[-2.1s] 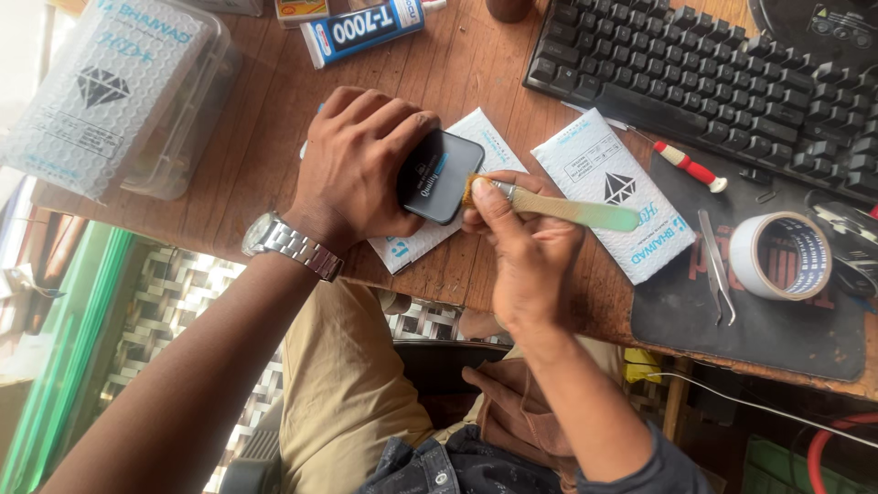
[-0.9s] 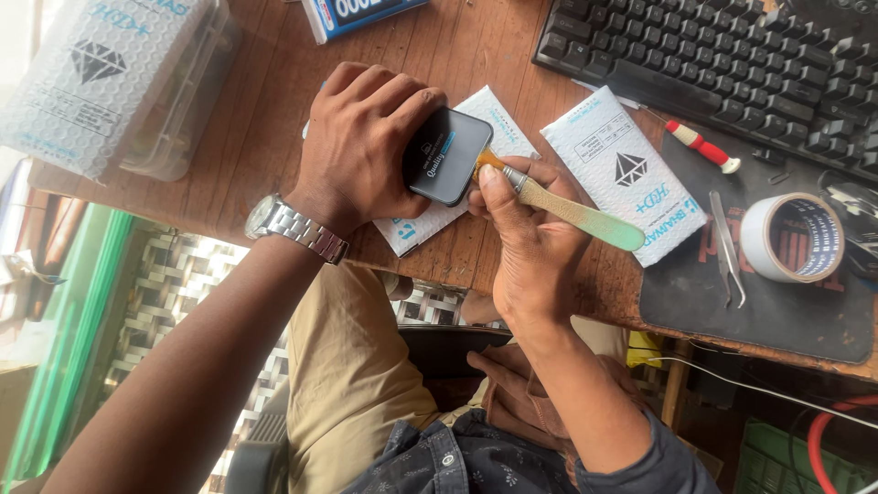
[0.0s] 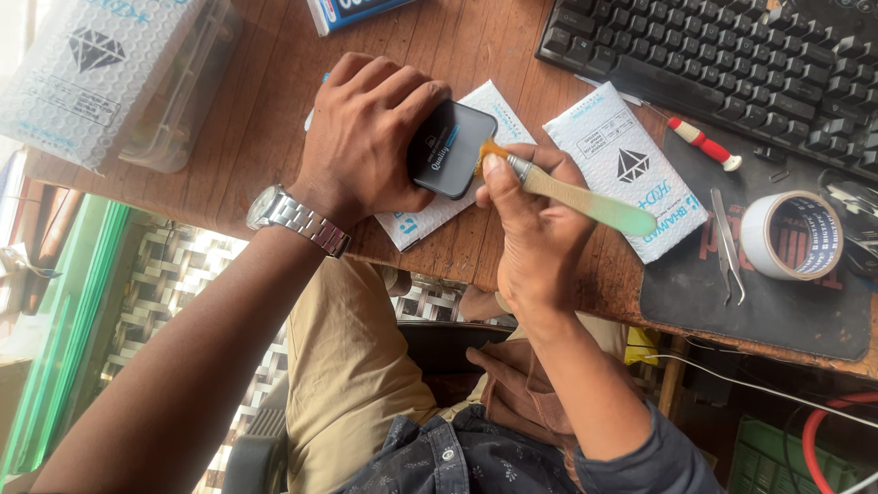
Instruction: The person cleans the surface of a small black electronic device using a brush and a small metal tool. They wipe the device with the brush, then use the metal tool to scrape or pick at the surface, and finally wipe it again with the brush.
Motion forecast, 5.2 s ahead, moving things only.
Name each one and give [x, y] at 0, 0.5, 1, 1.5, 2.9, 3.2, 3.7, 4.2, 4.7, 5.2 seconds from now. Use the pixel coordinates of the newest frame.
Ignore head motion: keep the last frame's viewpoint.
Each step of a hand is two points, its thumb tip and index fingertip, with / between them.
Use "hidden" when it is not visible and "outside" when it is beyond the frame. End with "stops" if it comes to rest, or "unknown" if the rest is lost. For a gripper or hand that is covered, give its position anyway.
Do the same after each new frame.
small brush with green-tipped wooden handle: [568, 195] [559, 191] [555, 186] [607, 183] [501, 257] [565, 198] [605, 143] [599, 140] [618, 128] [582, 169]
right hand: [493, 168]/[507, 157] [489, 173]/[497, 160] [486, 176]/[493, 167] [542, 165]/[554, 143] [438, 244]/[433, 227] [497, 184]/[500, 167] [534, 122]/[544, 106] [534, 116]/[545, 102] [557, 102]/[560, 90] [524, 150]/[530, 137]

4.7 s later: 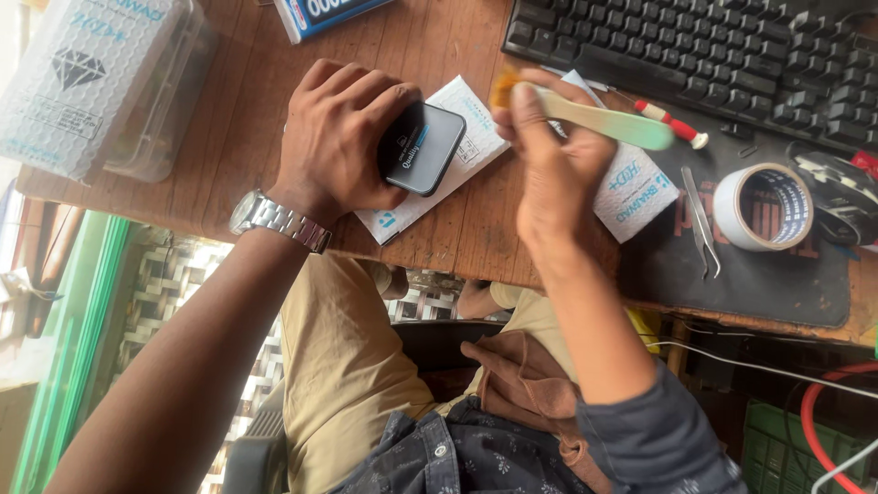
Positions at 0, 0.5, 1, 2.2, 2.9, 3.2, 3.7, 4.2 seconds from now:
small brush with green-tipped wooden handle: [583, 115] [551, 157] [545, 164] [556, 164] [560, 158] [558, 155] [553, 152] [549, 162]
right hand: [522, 93]/[526, 82] [494, 140]/[500, 129] [476, 142]/[486, 135] [496, 139]/[504, 136] [488, 140]/[494, 128] [482, 135]/[489, 125] [475, 136]/[484, 124] [474, 135]/[480, 127]

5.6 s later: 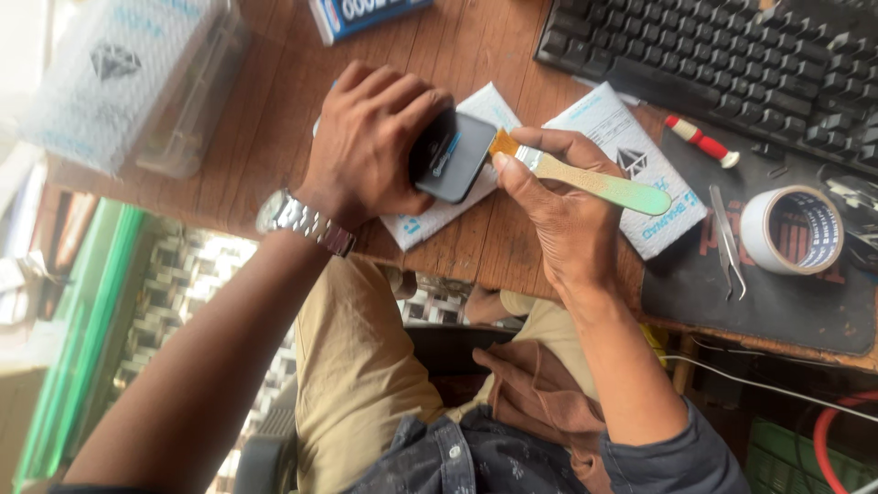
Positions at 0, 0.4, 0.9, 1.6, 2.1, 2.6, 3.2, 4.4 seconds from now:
small brush with green-tipped wooden handle: [580, 177] [598, 172] [577, 157] [586, 163] [583, 182] [562, 183] [587, 174] [581, 174]
right hand: [504, 167]/[517, 141] [521, 163]/[526, 139] [497, 160]/[502, 136] [517, 155]/[523, 128] [519, 164]/[528, 139] [495, 162]/[503, 138] [521, 163]/[521, 146] [520, 161]/[531, 136]

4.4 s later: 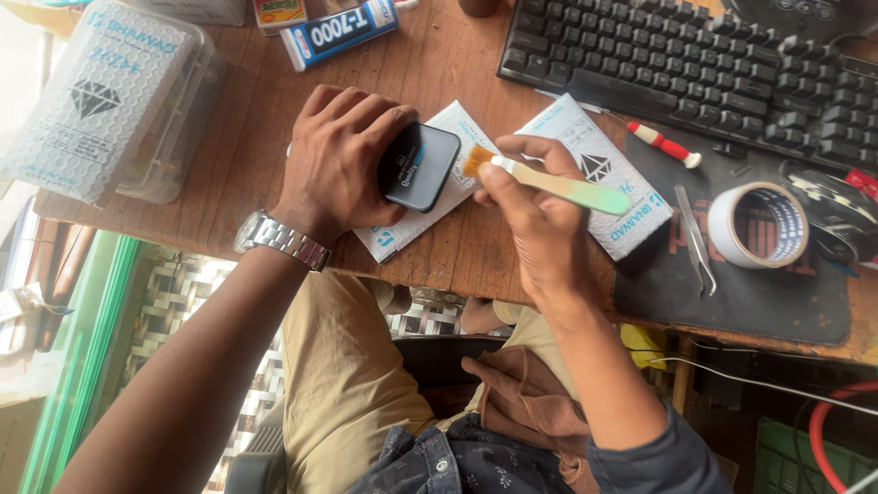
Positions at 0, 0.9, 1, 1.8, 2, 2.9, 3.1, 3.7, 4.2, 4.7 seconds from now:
small brush with green-tipped wooden handle: [547, 182] [533, 171] [529, 185] [528, 187] [530, 185] [537, 172] [534, 180] [550, 180] [533, 181] [539, 174]
right hand: [488, 172]/[498, 148] [480, 162]/[490, 146] [469, 172]/[477, 153] [465, 174]/[472, 155] [467, 169]/[474, 147] [472, 165]/[475, 147] [473, 169]/[477, 151] [500, 164]/[509, 145] [478, 166]/[486, 149] [470, 167]/[479, 148]

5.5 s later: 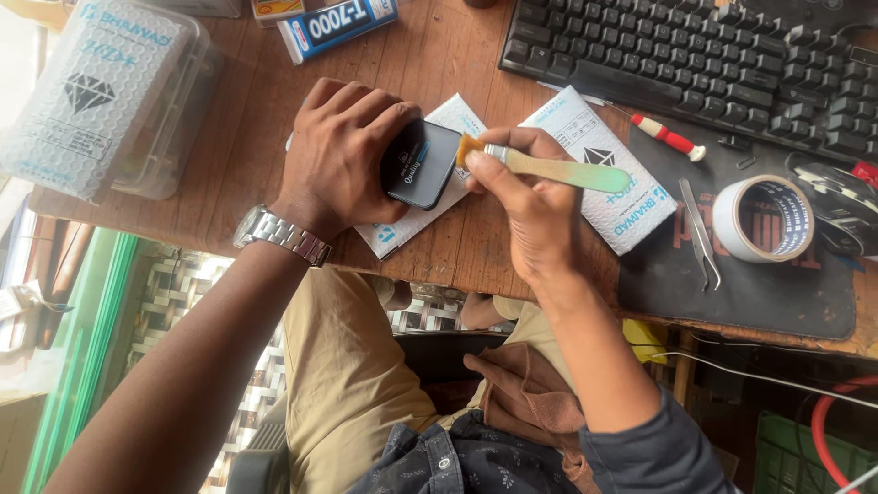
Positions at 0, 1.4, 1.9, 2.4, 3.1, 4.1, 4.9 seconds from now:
black smartphone: [416, 162] [422, 158] [415, 155] [416, 152] [413, 150] [403, 146] [396, 141]
small brush with green-tipped wooden handle: [545, 167] [537, 175] [534, 169] [547, 190] [522, 207] outside [858, 260]
left hand: [406, 197]/[413, 116] [410, 190]/[413, 110] [408, 188]/[413, 108] [407, 191]/[411, 113] [400, 186]/[408, 105] [397, 175]/[415, 108] [385, 179]/[405, 100]
right hand: [480, 164]/[489, 143] [465, 178]/[470, 157] [465, 171]/[467, 149] [476, 190]/[475, 169] [460, 223]/[451, 204] [867, 276]/outside outside

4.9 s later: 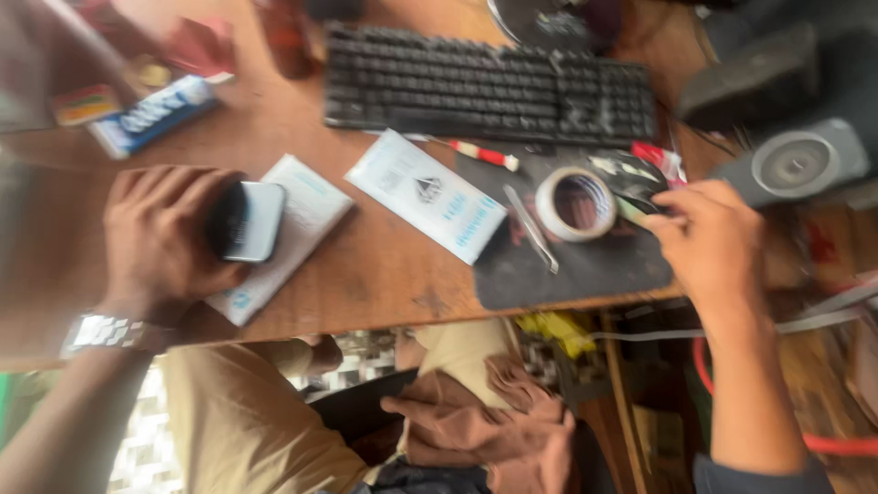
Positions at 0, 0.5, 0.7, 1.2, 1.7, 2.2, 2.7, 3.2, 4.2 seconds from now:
black smartphone: [240, 220] [241, 232] [251, 236] [234, 226] [249, 189] [263, 195] stops
left hand: [241, 257]/[236, 181] [247, 277]/[249, 170] [268, 285]/[276, 169] [226, 286]/[265, 166] [236, 245]/[266, 146] [255, 243]/[263, 146] [262, 230]/[261, 146] stops
right hand: [653, 210]/[663, 189] [562, 166]/[549, 149] [557, 162]/[542, 146] [559, 166]/[554, 150] [566, 145]/[564, 138] [320, 212]/[327, 197] [317, 208]/[323, 196] [310, 212]/[317, 202] [309, 215]/[307, 208]

